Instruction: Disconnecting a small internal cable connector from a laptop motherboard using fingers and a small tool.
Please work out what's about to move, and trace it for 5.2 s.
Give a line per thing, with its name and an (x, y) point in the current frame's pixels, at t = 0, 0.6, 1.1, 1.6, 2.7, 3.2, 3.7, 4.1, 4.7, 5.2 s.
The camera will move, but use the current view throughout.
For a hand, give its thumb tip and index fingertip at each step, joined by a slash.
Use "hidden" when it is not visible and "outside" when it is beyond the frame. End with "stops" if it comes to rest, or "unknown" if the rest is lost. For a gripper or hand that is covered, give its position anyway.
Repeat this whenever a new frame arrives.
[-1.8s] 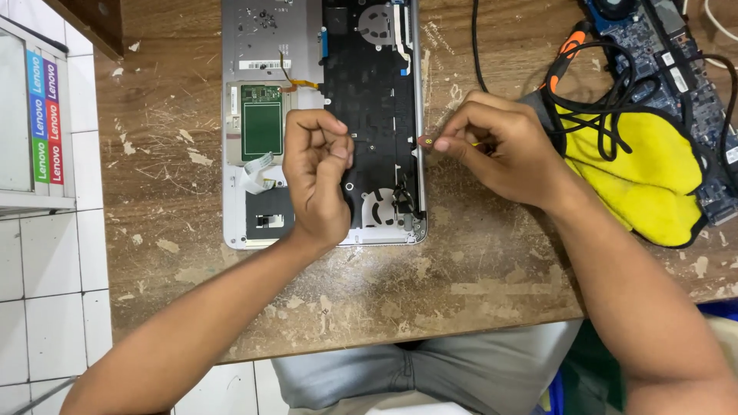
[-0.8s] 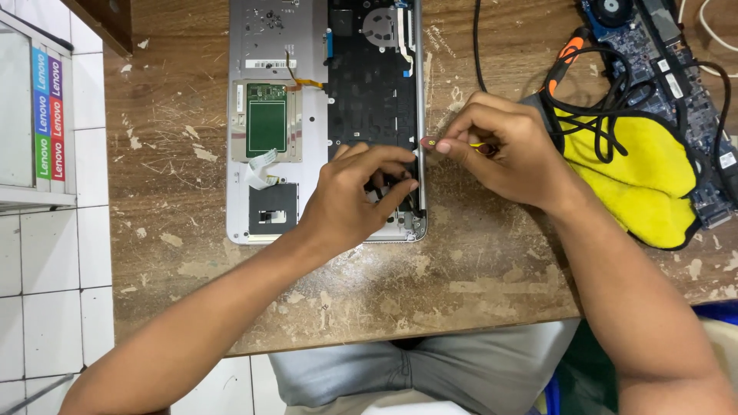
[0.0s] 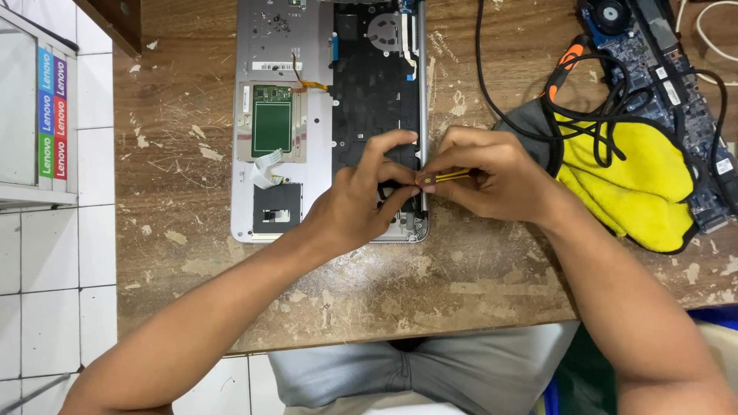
small yellow utility knife: (454, 175) (453, 179) (454, 177) (454, 176) (454, 179) (472, 165) (457, 166) (456, 175) (453, 164) (455, 170)
left hand: (408, 193)/(415, 145) (407, 194)/(412, 136) (412, 191)/(399, 125) (409, 189)/(399, 126) (408, 193)/(397, 123) (406, 191)/(393, 132) stops
right hand: (423, 183)/(420, 177) (425, 183)/(415, 180) (420, 185)/(419, 180) (420, 181)/(416, 178) (423, 186)/(416, 182) (454, 172)/(450, 165) (426, 163)/(431, 171) (419, 180)/(427, 183) (423, 162)/(427, 169) (417, 173)/(425, 177)

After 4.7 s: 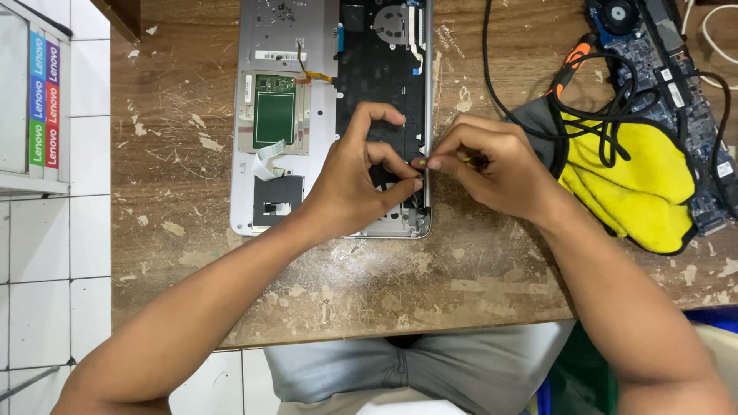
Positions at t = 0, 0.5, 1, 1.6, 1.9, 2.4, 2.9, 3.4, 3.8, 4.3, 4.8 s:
right hand: (429, 156)/(433, 164) (423, 168)/(430, 172) (430, 164)/(430, 171) (422, 165)/(424, 167) (423, 166)/(427, 167) (432, 157)/(437, 161) (425, 176)/(424, 180) (430, 158)/(433, 156) (425, 157)/(430, 155) (423, 177)/(423, 179) (432, 151)/(437, 150)

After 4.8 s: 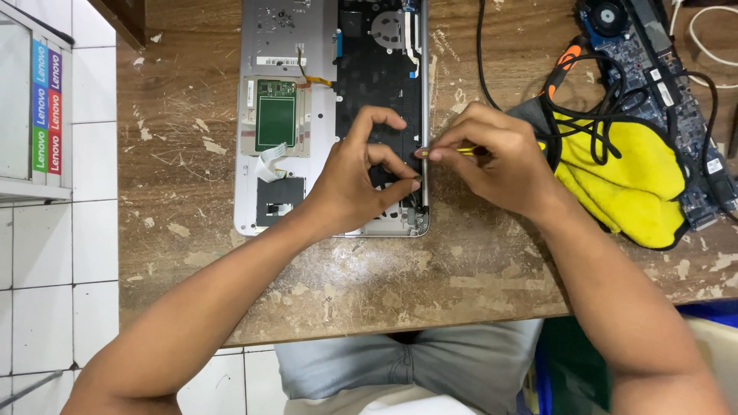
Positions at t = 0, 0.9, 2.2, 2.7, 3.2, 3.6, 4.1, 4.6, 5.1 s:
small yellow utility knife: (462, 151) (459, 166) (465, 155) (460, 166) (464, 153) (465, 148) (463, 168) stops
right hand: (429, 152)/(434, 150) (422, 170)/(425, 169) (425, 160)/(434, 160) (421, 171)/(425, 172) (428, 153)/(435, 153) (431, 152)/(438, 152) (424, 176)/(430, 178) (422, 183)/(425, 182) (422, 175)/(428, 172)

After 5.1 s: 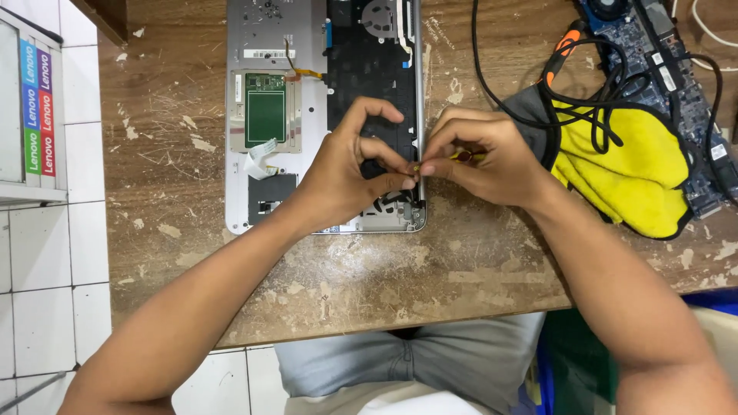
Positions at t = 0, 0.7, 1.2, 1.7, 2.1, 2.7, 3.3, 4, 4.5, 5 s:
right hand: (417, 168)/(422, 165) (416, 183)/(424, 183) (412, 169)/(421, 166) (412, 157)/(422, 156) (417, 149)/(426, 149) (416, 160)/(418, 153) (412, 176)/(413, 170) (412, 169)/(414, 168) (416, 170)/(416, 171) (419, 176)/(408, 172)

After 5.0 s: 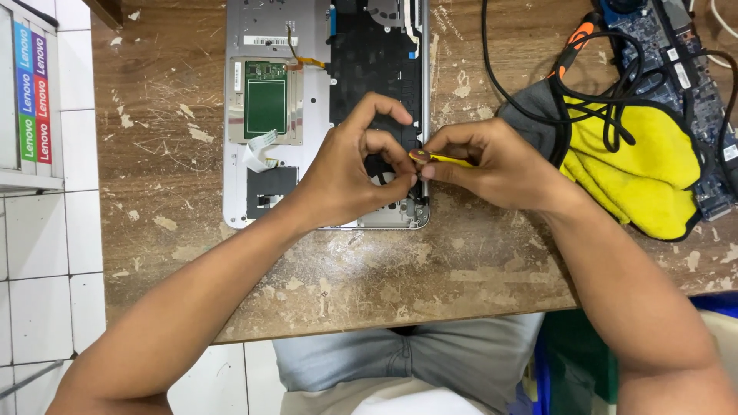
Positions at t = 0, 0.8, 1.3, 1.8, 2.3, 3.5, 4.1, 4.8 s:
small yellow utility knife: (451, 160) (450, 161) (464, 151) (454, 157) stops
right hand: (423, 173)/(412, 169) (422, 176)/(412, 168) (427, 160)/(429, 157) (423, 179)/(423, 181) (425, 181)/(424, 183) (432, 176)/(428, 166) (423, 169)/(429, 173) (424, 170)/(432, 174)

